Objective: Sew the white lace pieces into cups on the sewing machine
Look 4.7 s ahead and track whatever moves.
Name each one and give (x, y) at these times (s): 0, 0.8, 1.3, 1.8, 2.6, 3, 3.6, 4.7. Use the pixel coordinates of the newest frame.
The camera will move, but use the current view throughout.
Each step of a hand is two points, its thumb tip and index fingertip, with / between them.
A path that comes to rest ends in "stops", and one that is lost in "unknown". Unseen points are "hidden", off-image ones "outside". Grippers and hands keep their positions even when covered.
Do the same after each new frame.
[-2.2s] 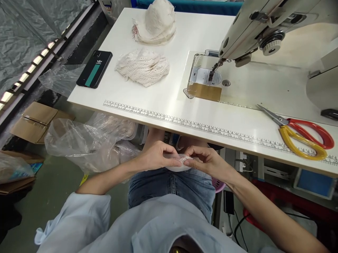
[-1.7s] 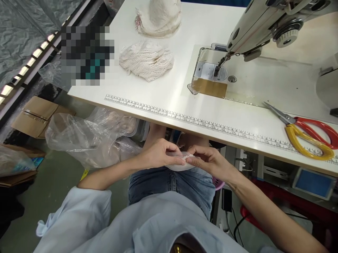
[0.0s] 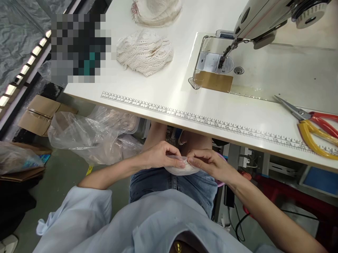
white lace cup piece: (182, 167) (186, 168) (185, 169) (188, 169) (188, 172) (187, 169) stops
left hand: (188, 167)/(182, 166) (191, 167)/(188, 164) (191, 166)/(187, 164) (192, 168)/(190, 166) (191, 169)/(190, 167) (185, 172)/(190, 168) (180, 172)/(186, 166) (192, 171)/(191, 165)
right hand: (188, 160)/(188, 168) (191, 165)/(190, 168) (193, 166)/(192, 168) (192, 166)/(193, 170) (193, 165)/(194, 170) (193, 164)/(195, 170) stops

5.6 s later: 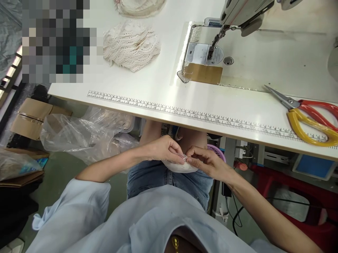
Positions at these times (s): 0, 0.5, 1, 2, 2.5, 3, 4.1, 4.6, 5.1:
scissors with red and yellow handles: (300, 114) (289, 145) (282, 165) (222, 180) (222, 180) (266, 147) (282, 116) stops
white lace cup piece: (181, 165) (182, 168) (180, 168) (180, 172) (180, 172) (182, 169) (122, 93) outside outside
left hand: (187, 164)/(184, 162) (187, 168)/(185, 164) (184, 170)/(184, 165) (183, 173)/(182, 169) (184, 173)/(182, 169) (185, 172)/(187, 166) (101, 114)/(115, 110) outside outside

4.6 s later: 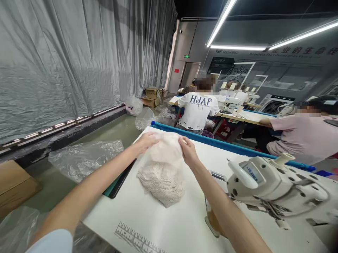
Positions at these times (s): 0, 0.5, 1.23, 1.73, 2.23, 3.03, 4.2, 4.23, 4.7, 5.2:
left hand: (163, 140)/(160, 133) (164, 142)/(165, 137) (172, 183)/(174, 171) (171, 186)/(174, 172) (176, 187)/(175, 175) (165, 175)/(164, 177) (158, 167)/(157, 169) (158, 167)/(158, 169) (158, 184)/(159, 183) (156, 176)/(155, 180)
right hand: (178, 135)/(176, 137) (180, 144)/(182, 144) outside outside outside (174, 185)/(171, 183) (164, 180)/(166, 182) (163, 181)/(165, 183) (167, 180)/(163, 182) (164, 180)/(162, 175)

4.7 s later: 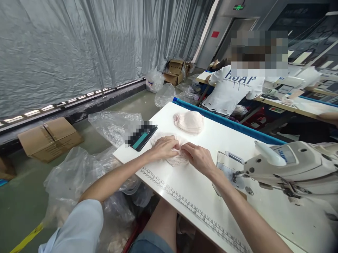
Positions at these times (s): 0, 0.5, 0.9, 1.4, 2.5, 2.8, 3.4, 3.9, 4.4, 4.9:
white lace panel: hidden hidden (175, 135) (188, 155) (226, 192) (221, 190) (226, 191) (245, 248) outside outside
white lace panel: hidden hidden (183, 142) hidden (276, 226) (283, 230) (274, 223) (253, 234) outside outside
left hand: (177, 151)/(178, 150) (177, 145)/(175, 148) (181, 136)/(178, 137) (188, 142)/(183, 139) (231, 218)/(247, 216) (222, 209)/(235, 209) (233, 206)/(232, 208) (245, 228)/(240, 217) outside outside
right hand: (185, 149)/(181, 151) (184, 149)/(181, 146) (195, 139)/(189, 138) unknown

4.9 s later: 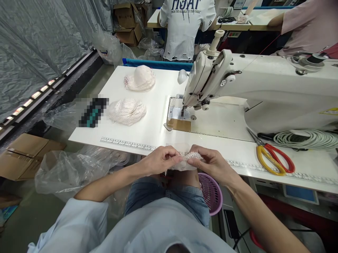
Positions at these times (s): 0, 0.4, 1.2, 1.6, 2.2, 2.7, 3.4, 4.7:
scissors with red and yellow handles: (268, 153) (268, 153) (268, 153) (268, 153) (268, 153) (268, 153) (268, 153) (262, 203)
white lace panel: (180, 164) (180, 163) (179, 164) (179, 166) (183, 177) (193, 181) (199, 184) (193, 181)
white lace panel: (186, 160) (185, 159) (184, 162) (183, 163) (186, 175) (195, 181) (202, 183) (195, 180)
left hand: (185, 159)/(182, 166) (181, 163)/(184, 157) (186, 165)/(186, 160) (182, 167)/(183, 165) (190, 174)/(186, 177) (198, 185)/(192, 187) (206, 183)/(203, 187) (200, 176)/(198, 177)
right hand: (189, 159)/(187, 161) (186, 162)/(186, 162) (185, 161)/(190, 169) (185, 165)/(187, 168) (187, 170)/(188, 176) (198, 181)/(205, 189) (205, 177)/(208, 181) (247, 205)/(249, 184)

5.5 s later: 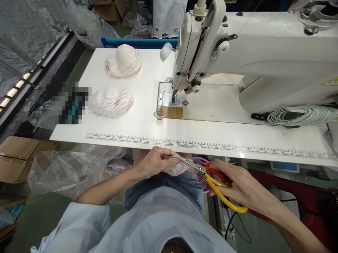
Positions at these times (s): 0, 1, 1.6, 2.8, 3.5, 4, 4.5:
scissors with red and yellow handles: (215, 179) (218, 178) (217, 177) (216, 178) (216, 178) (216, 177) (257, 135)
white lace panel: (176, 167) (180, 169) (181, 169) (183, 171) (183, 171) (184, 171) (155, 182)
white lace panel: (178, 166) (182, 167) (184, 167) (185, 170) (186, 170) (187, 170) (157, 180)
left hand: (182, 161)/(184, 161) (185, 164)/(187, 163) (187, 165)/(190, 164) (188, 165)/(189, 167) (190, 165)/(190, 167) (190, 163)/(191, 165) (172, 165)/(174, 169)
right hand: (207, 184)/(208, 174) (209, 183)/(209, 168) (208, 181)/(205, 167) (209, 180)/(208, 170) (210, 179)/(208, 170) (210, 179)/(211, 172) (254, 141)/(251, 135)

